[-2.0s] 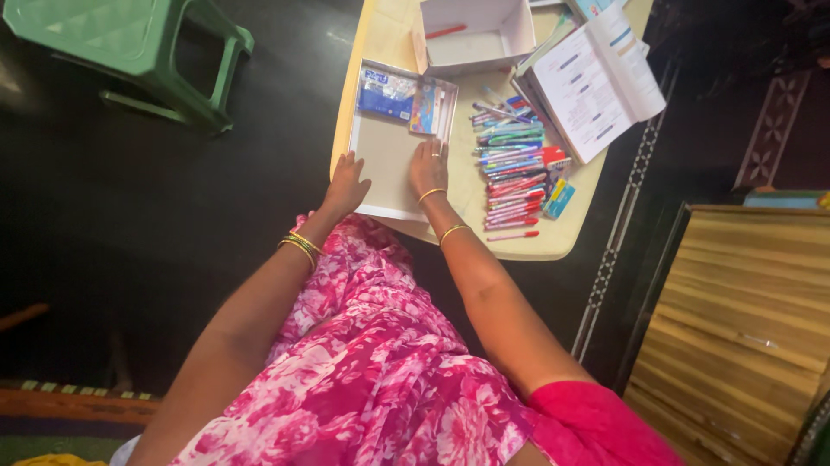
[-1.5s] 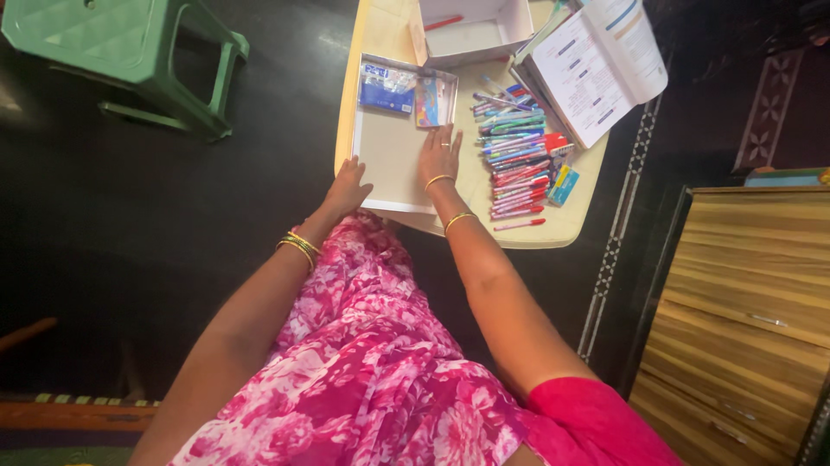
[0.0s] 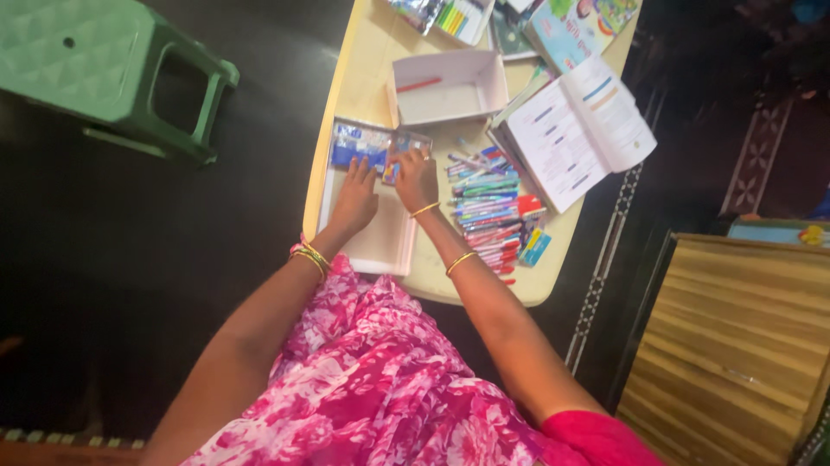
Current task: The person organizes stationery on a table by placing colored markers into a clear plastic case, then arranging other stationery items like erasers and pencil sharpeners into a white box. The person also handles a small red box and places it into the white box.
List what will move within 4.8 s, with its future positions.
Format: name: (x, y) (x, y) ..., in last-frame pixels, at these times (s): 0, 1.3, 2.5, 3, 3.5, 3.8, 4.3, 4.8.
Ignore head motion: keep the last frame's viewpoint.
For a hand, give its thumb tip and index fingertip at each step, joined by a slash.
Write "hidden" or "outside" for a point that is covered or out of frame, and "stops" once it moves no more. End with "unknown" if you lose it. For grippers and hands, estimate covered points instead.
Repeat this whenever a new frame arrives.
clear plastic pack of colored markers: (418, 9) outside (397, 229) (395, 222) (394, 222) (392, 224) (367, 229) (367, 229)
left hand: (374, 196)/(374, 167) (356, 146)/(355, 131) (367, 210)/(357, 188) (381, 231)/(374, 200) (371, 236)/(368, 217) (377, 248)/(381, 226) (436, 250)/(445, 244) (472, 260)/(478, 257)
right hand: (400, 170)/(392, 161) (442, 29)/(444, 16) (382, 254)/(379, 239) (403, 243)/(406, 213) (404, 241)/(403, 222) (414, 237)/(417, 222) (523, 251)/(531, 247) (510, 232)/(543, 224)

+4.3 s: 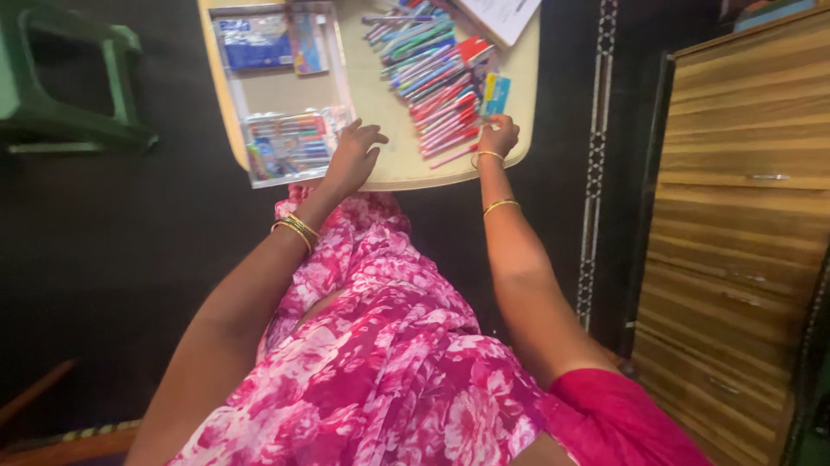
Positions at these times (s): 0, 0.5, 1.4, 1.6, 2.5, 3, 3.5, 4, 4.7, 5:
small teal and yellow box: (494, 95) (491, 93) (317, 117) (279, 118) (264, 94) (267, 90) (247, 94) (228, 97) stops
small colorful spiral notepad: (482, 73) (482, 73) (482, 73) (482, 73) (482, 73) (482, 73) (482, 73) (461, 76) (454, 76) (448, 45)
left hand: (376, 151)/(383, 141) (420, 150)/(426, 144) (310, 114)/(305, 90) (272, 112)/(270, 91) (261, 122)/(252, 103) (269, 121)/(253, 98) (283, 120)/(269, 94) (371, 119)/(377, 107) (351, 128)/(360, 128) (308, 130)/(314, 121)
right hand: (485, 122)/(493, 114) (467, 104)/(502, 82) (369, 99)/(367, 77) (332, 107)/(326, 98) (305, 93)/(311, 85) (310, 91)/(307, 84) (340, 88)/(336, 81) (469, 92)/(477, 84) (467, 72)/(473, 69) (467, 54)/(471, 46)

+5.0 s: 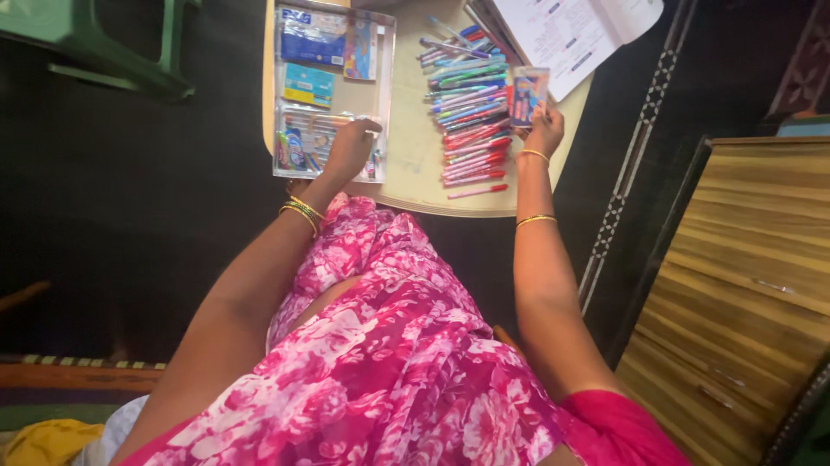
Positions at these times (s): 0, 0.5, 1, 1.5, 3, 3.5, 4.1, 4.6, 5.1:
small teal and yellow box: (307, 85) (319, 78) (322, 75) hidden hidden hidden hidden hidden hidden
small colorful spiral notepad: (528, 97) (373, 89) (356, 88) (338, 82) (326, 79) (325, 74) (298, 79) stops
left hand: (370, 136)/(378, 129) (336, 125)/(334, 95) (333, 118)/(322, 80) (336, 118)/(325, 84) (333, 114)/(320, 84) (335, 115)/(325, 83) (416, 141)/(423, 130) (430, 160)/(438, 152) (437, 162)/(443, 159)
right hand: (537, 108)/(542, 102) (405, 95)/(400, 89) (388, 91)/(382, 86) (372, 88)/(374, 71) (353, 98)/(358, 85) (372, 94)/(373, 80) (513, 130)/(515, 122) (515, 117)/(512, 85) (507, 138)/(522, 93)

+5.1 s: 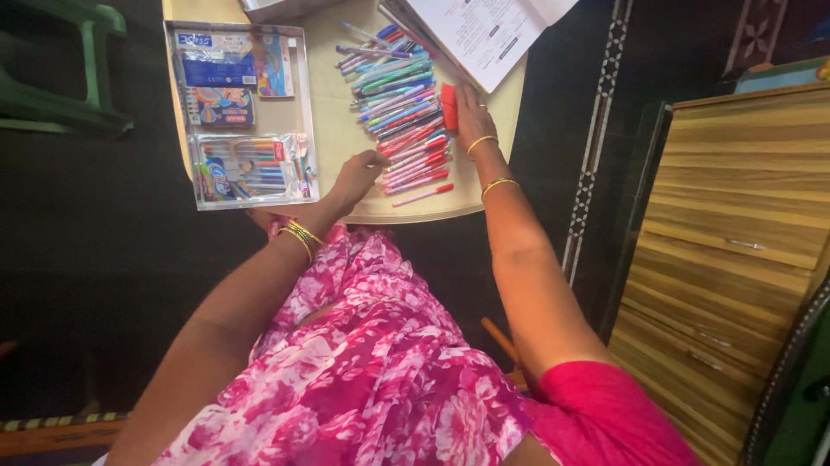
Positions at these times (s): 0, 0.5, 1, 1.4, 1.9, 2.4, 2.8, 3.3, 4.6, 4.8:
small red and white box: (451, 107) (454, 108) (451, 111) (450, 121) (461, 119) (475, 115) (481, 126) (488, 121) (359, 97) (342, 93)
left hand: (380, 167)/(388, 162) (383, 176)/(389, 174) (385, 175)/(393, 176) (401, 173)/(408, 170) (446, 151)/(450, 144) (485, 125)/(461, 110) (478, 122)/(475, 124) (478, 110)/(481, 113) (359, 66)/(366, 69) (338, 66)/(343, 67)
right hand: (454, 131)/(459, 83) (450, 128)/(453, 84) (452, 126)/(452, 91) (448, 134)/(454, 101) (451, 134)/(471, 103) (460, 137)/(471, 105) (465, 142)/(478, 109) (467, 144)/(493, 94) (387, 77)/(382, 66) (352, 74)/(358, 57)

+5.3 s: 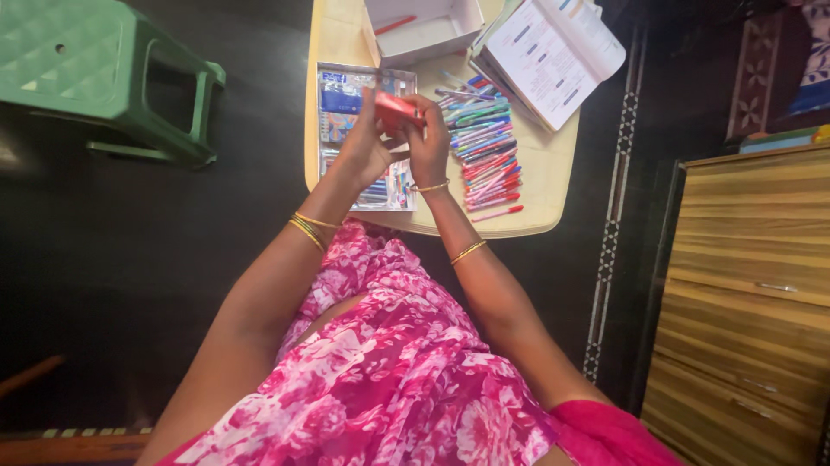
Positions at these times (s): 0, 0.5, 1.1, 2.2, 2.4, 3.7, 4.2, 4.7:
small red and white box: (397, 111) (389, 112) (388, 95) stops
left hand: (366, 93)/(400, 104) (386, 101)/(385, 72) (380, 88)/(371, 58) (383, 92)/(369, 76) (386, 98)/(370, 78) (391, 103)/(367, 80) (385, 97)/(365, 81) (383, 96)/(364, 83)
right hand: (405, 124)/(407, 102) (396, 146)/(407, 106) (393, 142)/(400, 121) (427, 127)/(419, 124) (431, 125)/(424, 122) (416, 117)/(427, 103) (415, 112)/(425, 92) (411, 118)/(425, 90)

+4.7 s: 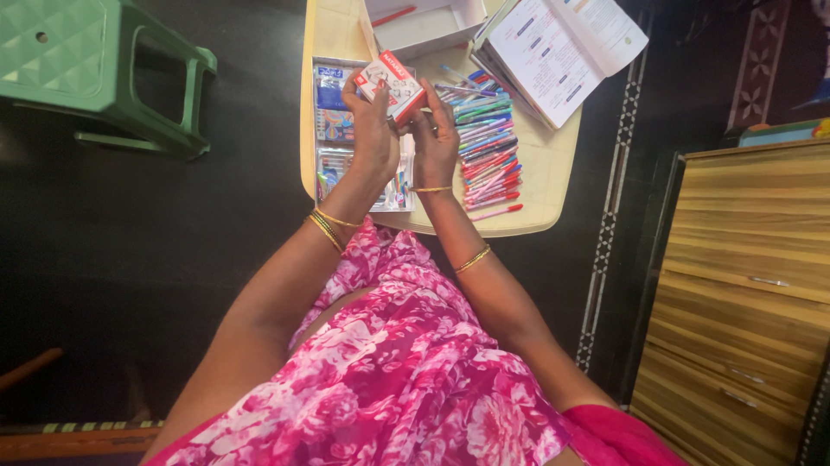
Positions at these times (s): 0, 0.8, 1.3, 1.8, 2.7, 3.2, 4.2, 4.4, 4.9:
small red and white box: (389, 87) (383, 89) (376, 83) (371, 87) (381, 94) (379, 100) (371, 101) (370, 102) (376, 99)
left hand: (381, 86)/(361, 72) (387, 83)/(360, 66) (351, 68)/(355, 65) (339, 70)/(354, 67) (341, 71)/(400, 62) (357, 92)/(395, 59) (344, 77)/(374, 64) (340, 77)/(370, 62) (342, 79)/(368, 57)
right hand: (411, 109)/(425, 80) (397, 122)/(409, 84) (388, 121)/(405, 100) (381, 128)/(400, 92) (380, 136)/(390, 98) (376, 140)/(397, 119) (382, 139)/(392, 117) (380, 140)/(396, 119) (390, 133)/(406, 113)

